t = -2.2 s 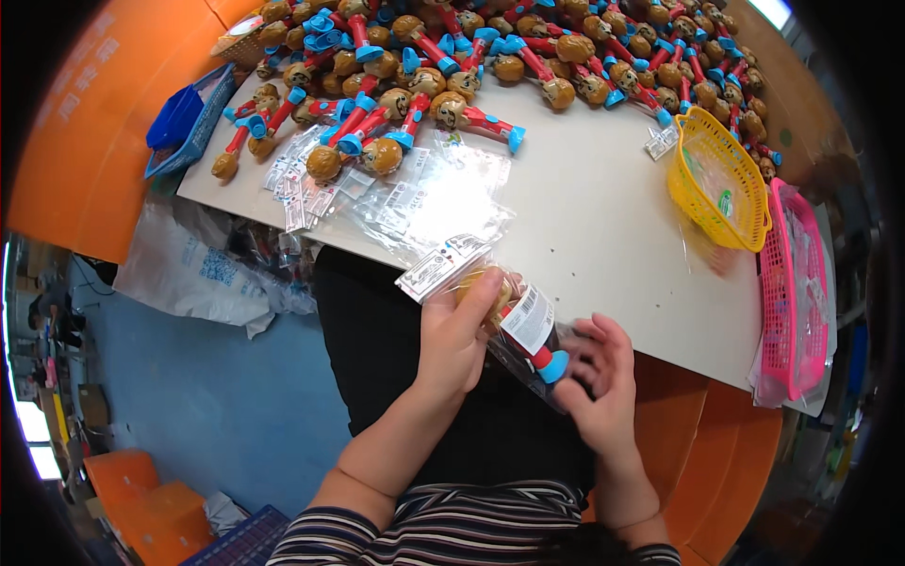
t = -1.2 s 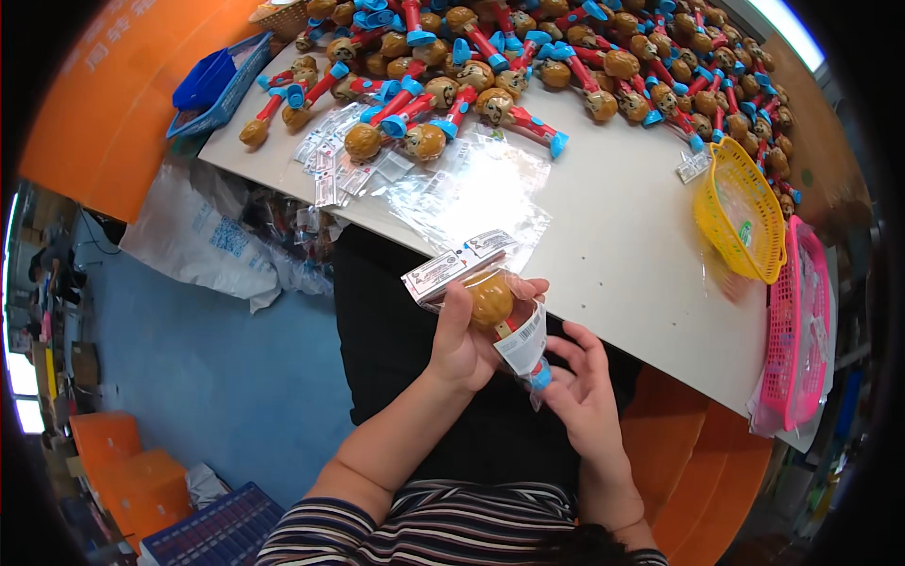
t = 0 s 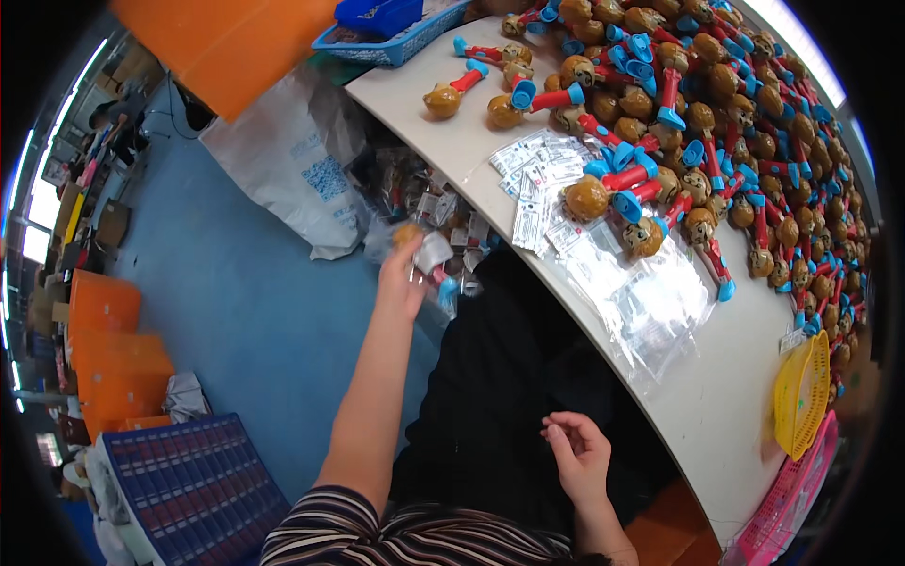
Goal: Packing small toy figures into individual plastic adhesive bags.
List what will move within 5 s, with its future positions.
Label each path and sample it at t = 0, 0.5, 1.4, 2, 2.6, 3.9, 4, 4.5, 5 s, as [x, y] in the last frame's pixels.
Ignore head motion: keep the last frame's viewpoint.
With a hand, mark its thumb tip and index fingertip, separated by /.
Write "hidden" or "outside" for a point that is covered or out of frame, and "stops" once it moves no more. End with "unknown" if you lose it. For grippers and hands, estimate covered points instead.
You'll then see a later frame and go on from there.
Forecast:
monkey toy with red stem and blue base: [710, 252] [710, 252] [710, 252] [710, 252] [710, 252] [711, 249] [708, 253] [714, 438] [709, 445]
clear plastic bag with label: hidden hidden [670, 320] [721, 391] [695, 353] [672, 336] [675, 339] [679, 326] [678, 331]
left hand: [413, 237]/[419, 230] [397, 227]/[401, 219] [650, 359]/[660, 348] [658, 354]/[662, 326] [675, 431]/[689, 413] [662, 398]/[675, 389] [664, 400]/[674, 392] [688, 383]/[690, 377] [701, 403]/[703, 399]
right hand: [552, 429]/[553, 416] [571, 437]/[569, 427] [685, 367]/[674, 363] [728, 438]/[719, 443] [702, 419]/[692, 417] [718, 269]/[728, 264] [712, 276]/[723, 268] [697, 463]/[707, 446] [690, 462]/[710, 447]

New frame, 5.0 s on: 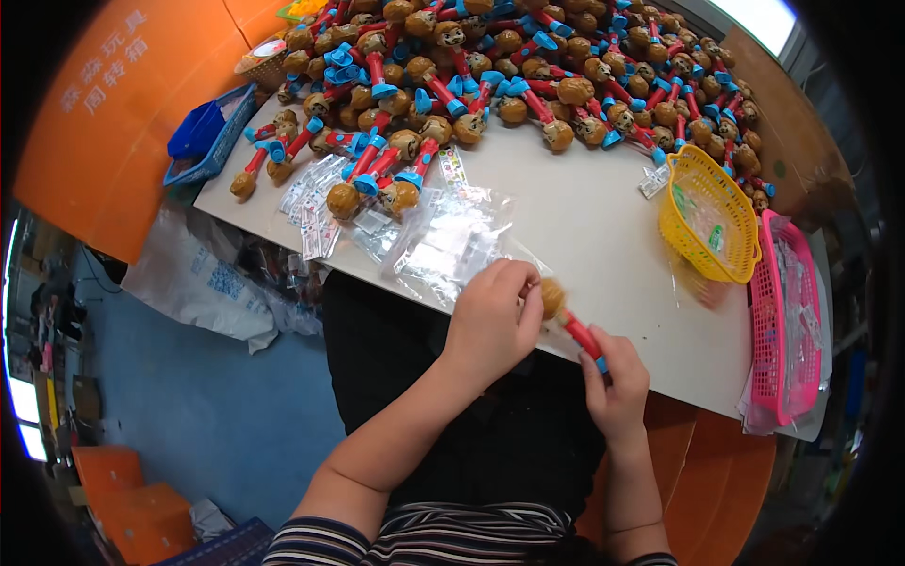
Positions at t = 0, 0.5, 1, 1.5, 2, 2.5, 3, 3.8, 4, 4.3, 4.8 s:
monkey toy with red stem and blue base: [573, 325] [583, 339] [569, 323] [541, 285] [531, 286] [530, 288] [531, 284] [537, 287] [538, 287] [538, 298] [547, 309]
clear plastic bag with label: [455, 243] [525, 254] [510, 259] [532, 276] [529, 283] [529, 285] [527, 281] [537, 290] [538, 291] [537, 298] [546, 307]
left hand: [539, 292]/[535, 286] [580, 318]/[583, 306] [562, 321]/[562, 311] [572, 357]/[579, 341] [555, 376]/[556, 353] [567, 380]/[570, 365] [555, 389]/[551, 380] [516, 381]/[528, 364] [513, 379]/[523, 370] [504, 377]/[506, 369] [513, 380]/[510, 376]
right hand: [591, 355]/[598, 328] [580, 352]/[589, 327] [586, 369]/[601, 341] [581, 344]/[606, 319] [579, 355]/[587, 335] [584, 357]/[587, 343] [586, 347]/[597, 344] [589, 358]/[591, 343] [585, 365]/[582, 356] [582, 369]/[581, 363] [589, 368]/[584, 375]

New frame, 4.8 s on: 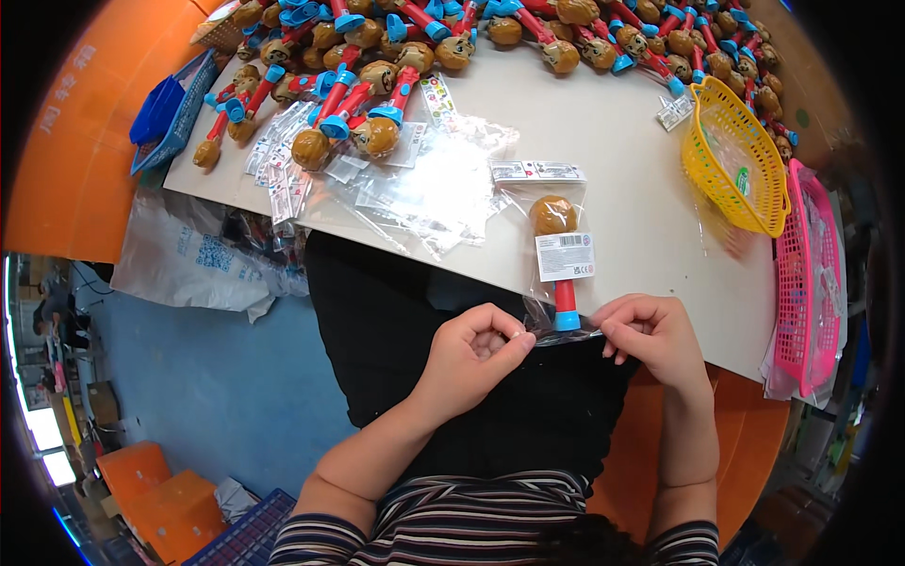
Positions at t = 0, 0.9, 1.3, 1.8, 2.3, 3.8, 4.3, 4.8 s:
monkey toy with red stem and blue base: [561, 260] [570, 271] [459, 356] [275, 277] hidden hidden hidden hidden
clear plastic bag with label: [559, 255] [571, 261] [467, 347] [273, 273] hidden hidden hidden hidden
clear plastic bag with label: hidden hidden hidden hidden hidden hidden [475, 141] [487, 185]
left hand: [524, 342]/[520, 337] [548, 319]/[537, 305] [450, 394]/[462, 358] [276, 291]/[281, 279] [247, 280]/[275, 258] [475, 181]/[471, 169] [455, 193]/[435, 162] [560, 251]/[542, 210]
right hand: [610, 326]/[604, 333] [610, 333]/[620, 328] [605, 343]/[603, 328] [626, 282]/[625, 284] [593, 290]/[593, 291] [615, 176]/[604, 173] [544, 153]/[549, 144] [573, 232]/[586, 237]

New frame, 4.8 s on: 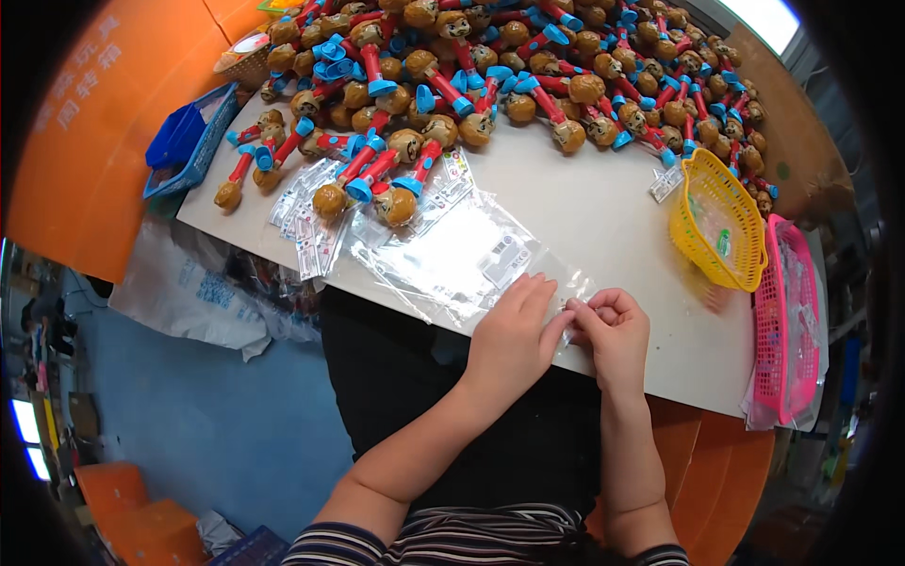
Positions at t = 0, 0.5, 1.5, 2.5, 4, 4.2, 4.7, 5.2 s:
monkey toy with red stem and blue base: [550, 112] [550, 112] [550, 115] [628, 278] [591, 324] [598, 327] [582, 310] [562, 291]
clear plastic bag with label: [502, 258] [510, 256] [502, 264] [504, 250] [546, 241] [557, 236] [551, 250] [549, 275]
left hand: [564, 318]/[550, 282] [567, 331]/[557, 296] [540, 325]/[545, 312] [538, 306]/[540, 300] [584, 315]/[584, 307] [590, 327]/[594, 318] [582, 326]/[586, 317] [594, 352]/[600, 340]
right hand: [575, 300]/[586, 304] [585, 292]/[597, 286] [577, 122]/[561, 99] [625, 286]/[619, 286] [604, 334]/[606, 332] [593, 336]/[597, 321] [588, 357]/[606, 333] [597, 341]/[627, 317]

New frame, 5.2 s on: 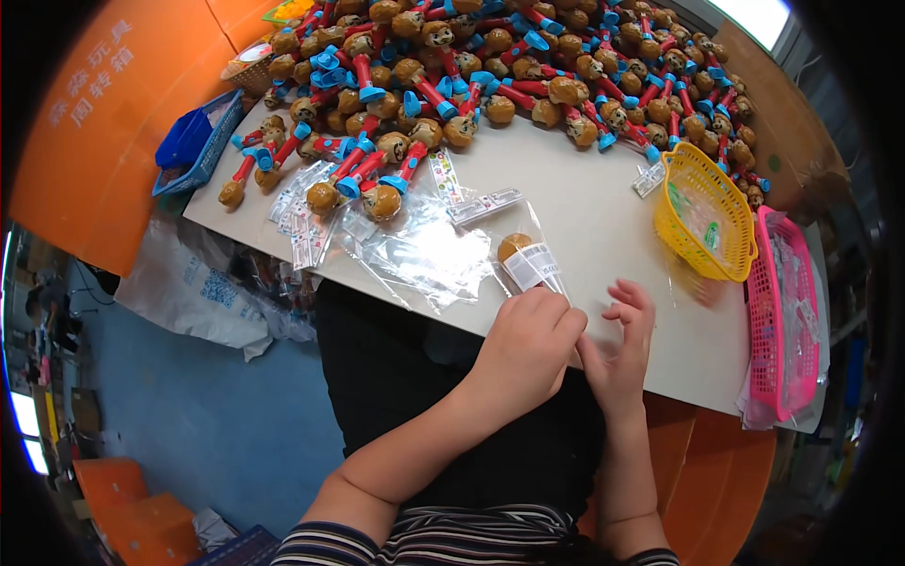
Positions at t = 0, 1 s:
right hand: [578, 333]/[606, 306] [554, 331]/[561, 323]

